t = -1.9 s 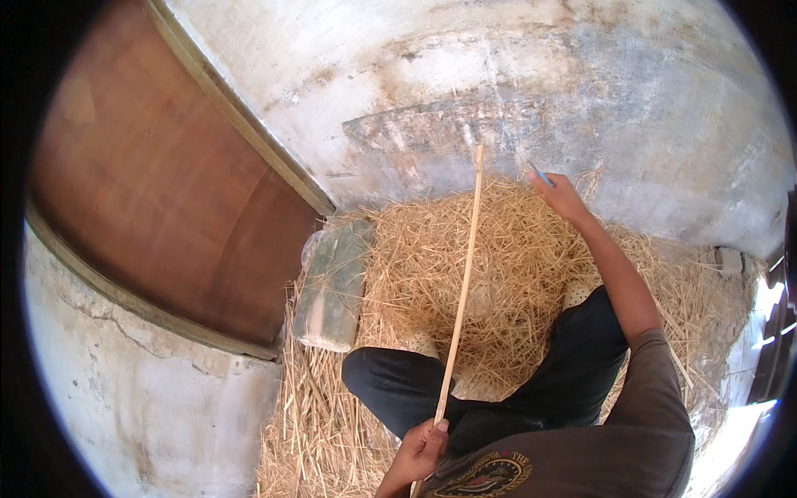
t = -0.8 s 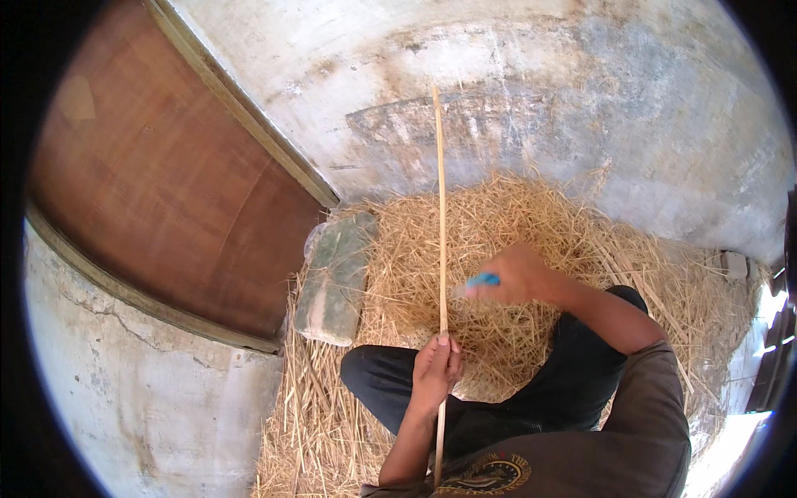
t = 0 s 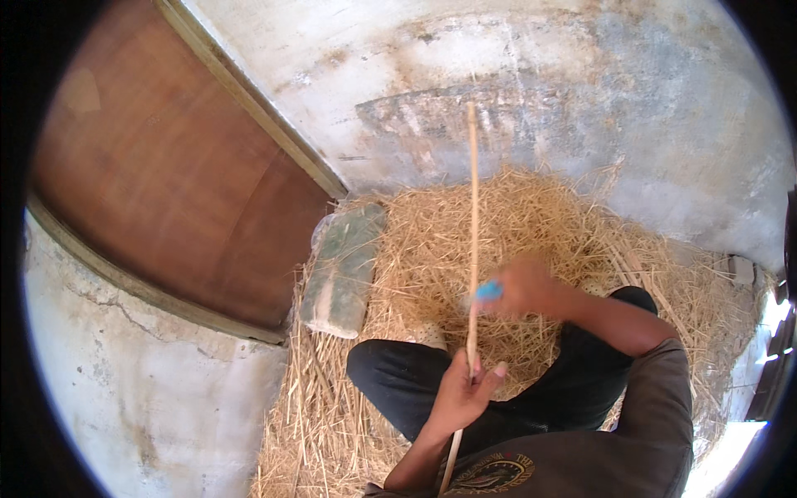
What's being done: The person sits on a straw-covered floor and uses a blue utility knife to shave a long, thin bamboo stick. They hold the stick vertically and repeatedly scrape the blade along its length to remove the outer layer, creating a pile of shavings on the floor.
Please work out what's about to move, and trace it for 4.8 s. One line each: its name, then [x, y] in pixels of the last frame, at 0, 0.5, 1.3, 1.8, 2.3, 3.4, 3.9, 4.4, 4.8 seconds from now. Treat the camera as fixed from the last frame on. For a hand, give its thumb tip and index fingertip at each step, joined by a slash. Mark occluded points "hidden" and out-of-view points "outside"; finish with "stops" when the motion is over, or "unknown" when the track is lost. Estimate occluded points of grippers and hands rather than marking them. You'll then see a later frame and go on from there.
long thin bamboo stick: [473, 314] [474, 311] [445, 321] [454, 310] [460, 293] [486, 315] [505, 312] [451, 297] [456, 293]
blue utility knife: [489, 291] [496, 241] [552, 184] [496, 263] [478, 305] [511, 209] [598, 182] [498, 280] [474, 310]
left hand: [499, 370]/[481, 374] [494, 374]/[475, 378] [451, 394]/[451, 405] [461, 364]/[464, 378] [471, 358]/[470, 371] [483, 405]/[478, 418] [463, 441]/[462, 450] [445, 342]/[465, 343] [448, 343]/[466, 354]
right hand: [475, 302]/[507, 285] [478, 261]/[513, 251] [534, 179]/[567, 203] [478, 284]/[507, 270] [465, 313]/[502, 291] [490, 229]/[524, 225] [563, 167]/[588, 183] [483, 294]/[517, 284] [461, 330]/[496, 303]

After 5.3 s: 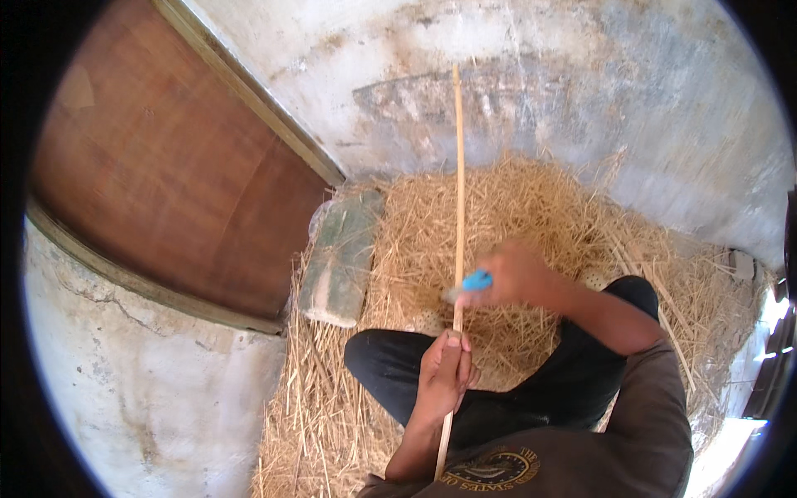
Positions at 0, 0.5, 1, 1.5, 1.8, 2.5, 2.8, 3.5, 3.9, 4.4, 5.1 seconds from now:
long thin bamboo stick: [458, 276] [469, 282] [462, 268] [459, 300] [460, 285] [501, 304] [468, 299] [449, 284] [453, 287] [457, 301] [461, 311]
blue utility knife: [477, 281] [500, 178] [500, 136] [528, 168] [527, 141] [567, 128] [574, 172] [476, 286] [469, 312] [478, 266] [486, 251]
left hand: [454, 337]/[469, 349] [456, 359]/[471, 372] [439, 396]/[453, 410] [442, 400]/[458, 401] [443, 393]/[459, 393] [469, 408]/[482, 410] [454, 394]/[469, 395] [455, 360]/[452, 337] [453, 366]/[448, 350] [457, 379]/[457, 367] [458, 384]/[458, 367]
right hand: [462, 296]/[497, 276] [478, 192]/[516, 190] [481, 139]/[516, 148] [506, 162]/[536, 180] [499, 136]/[507, 147] [549, 119]/[549, 133] [563, 170]/[578, 178] [461, 313]/[500, 287] [459, 329]/[496, 298] [462, 281]/[502, 264] [466, 274]/[503, 261]

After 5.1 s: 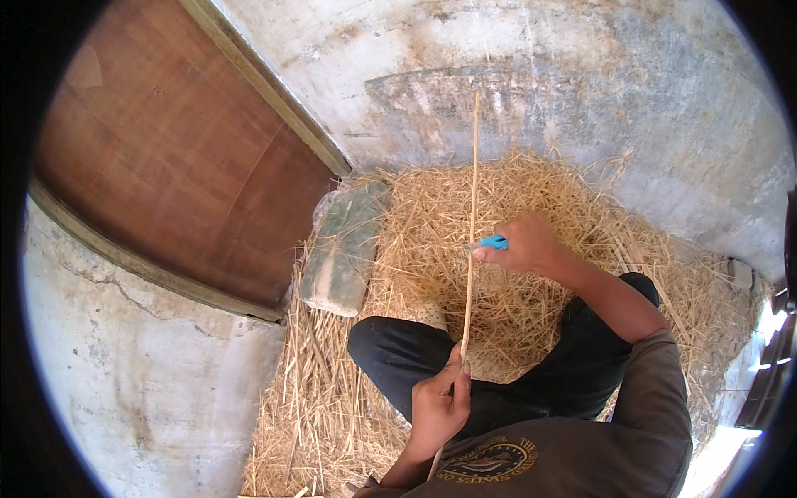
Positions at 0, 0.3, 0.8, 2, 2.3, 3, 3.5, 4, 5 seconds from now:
long thin bamboo stick: [468, 299] [469, 300] [484, 305] [460, 323] [459, 263] [472, 269] [469, 281] [489, 284] [476, 285]
blue utility knife: [494, 242] [490, 255] [516, 198] [613, 166] [573, 179] [496, 239] [488, 259] [521, 192] [542, 173]
left hand: [463, 372]/[463, 355] [465, 377]/[465, 365] [472, 395]/[470, 380] [440, 427]/[445, 430] [450, 337]/[460, 320] [470, 327]/[479, 309] [470, 333]/[474, 312] [480, 364]/[485, 341] [454, 401]/[460, 385]
right hand: [474, 262]/[510, 252] [474, 272]/[511, 258] [496, 207]/[533, 214] [596, 156]/[618, 175] [552, 175]/[580, 199] [479, 253]/[515, 247] [470, 279]/[507, 265] [502, 197]/[537, 203] [526, 169]/[554, 191]

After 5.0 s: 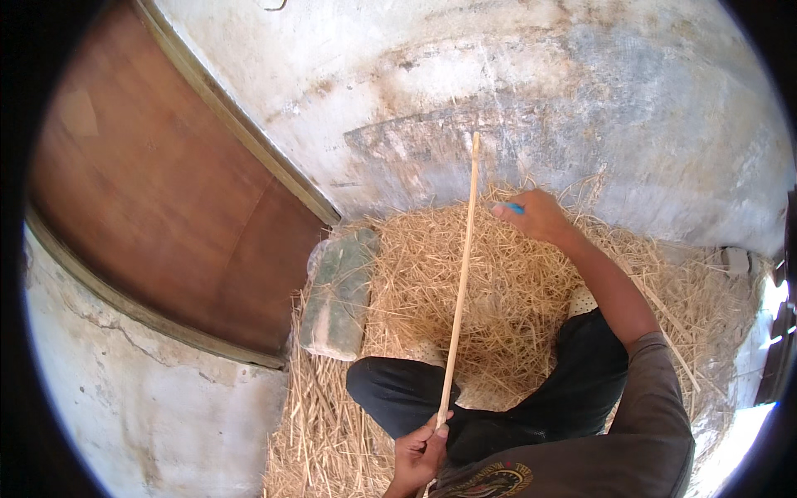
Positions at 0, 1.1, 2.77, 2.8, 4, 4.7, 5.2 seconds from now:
long thin bamboo stick: [457, 321] [470, 330] [459, 340] [459, 341] [447, 349] [452, 345] [447, 335]
blue utility knife: [514, 208] [553, 188] [489, 253] [488, 254] [542, 196] [481, 256] [482, 281]
left hand: [445, 430]/[451, 415] [449, 449]/[453, 436] [462, 378]/[466, 365] [460, 378]/[465, 366] [446, 395]/[456, 382] [450, 390]/[465, 374] [440, 374]/[453, 361]
right hand: [497, 206]/[529, 223] [530, 179]/[542, 201] [476, 276]/[511, 253] [475, 276]/[510, 253] [512, 190]/[536, 213] [480, 247]/[511, 236] [467, 293]/[499, 281]

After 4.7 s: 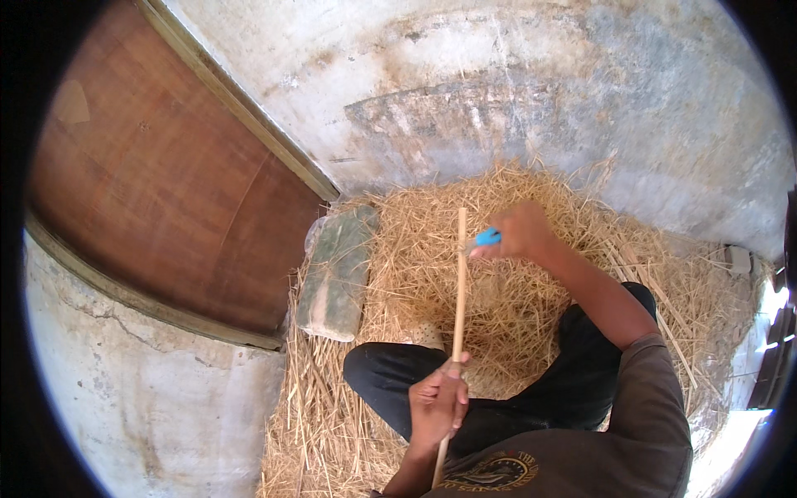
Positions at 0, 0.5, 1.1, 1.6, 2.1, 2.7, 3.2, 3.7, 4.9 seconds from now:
long thin bamboo stick: [458, 334] [453, 323] [461, 329] [446, 331] [486, 358] [455, 339] stops
blue utility knife: [488, 238] [491, 265] [506, 198] [481, 266] [481, 260] [481, 252] [527, 209] [478, 275] [483, 252]
left hand: [456, 382]/[471, 365] [445, 365]/[458, 350] [450, 378]/[462, 366] [444, 371]/[451, 356] [466, 405]/[476, 392] [459, 379]/[463, 367] [451, 393]/[456, 377] [458, 389]/[462, 371] [452, 385]/[458, 368]
right hand: [487, 228]/[519, 218] [475, 278]/[508, 265] [515, 195]/[540, 196] [469, 277]/[499, 261] [537, 147]/[555, 169] [465, 269]/[501, 256] [500, 209]/[525, 221] [465, 280]/[499, 263] [462, 277]/[499, 261]

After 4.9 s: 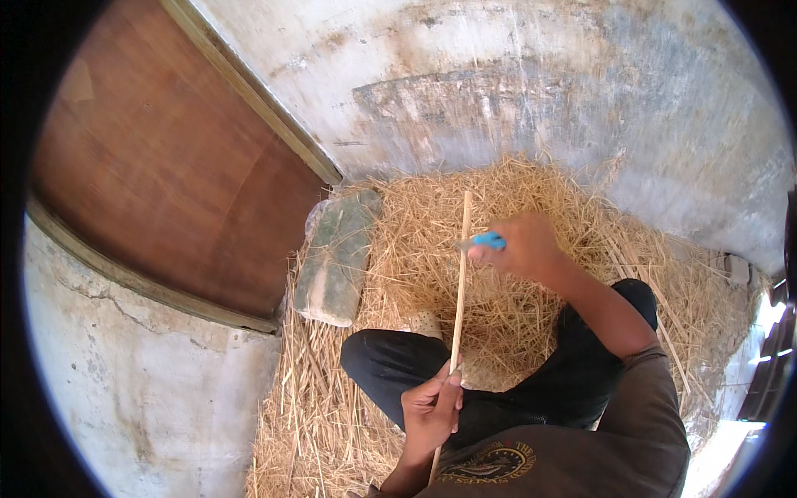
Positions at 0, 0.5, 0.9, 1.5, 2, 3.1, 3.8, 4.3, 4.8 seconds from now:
long thin bamboo stick: [457, 330] [455, 328] [449, 323] [453, 309] [457, 324] [453, 326] [453, 329] [458, 323] [521, 344]
blue utility knife: [488, 240] [485, 232] [477, 225] [486, 244] [485, 226] [479, 258] [481, 228] [498, 239] [551, 153]
left hand: [454, 375]/[459, 358] [455, 376]/[460, 359] [452, 360]/[461, 356] [454, 358]/[451, 338] [457, 373]/[453, 350] [443, 366]/[464, 359] [443, 358]/[464, 355] [445, 365]/[465, 359] [467, 393]/[485, 387]
right hand: [466, 265]/[504, 251] [465, 248]/[502, 238] [461, 246]/[500, 232] [468, 257]/[502, 243] [466, 244]/[508, 236] [463, 283]/[501, 261] [472, 231]/[505, 218] [478, 252]/[513, 246] [523, 162]/[550, 181]

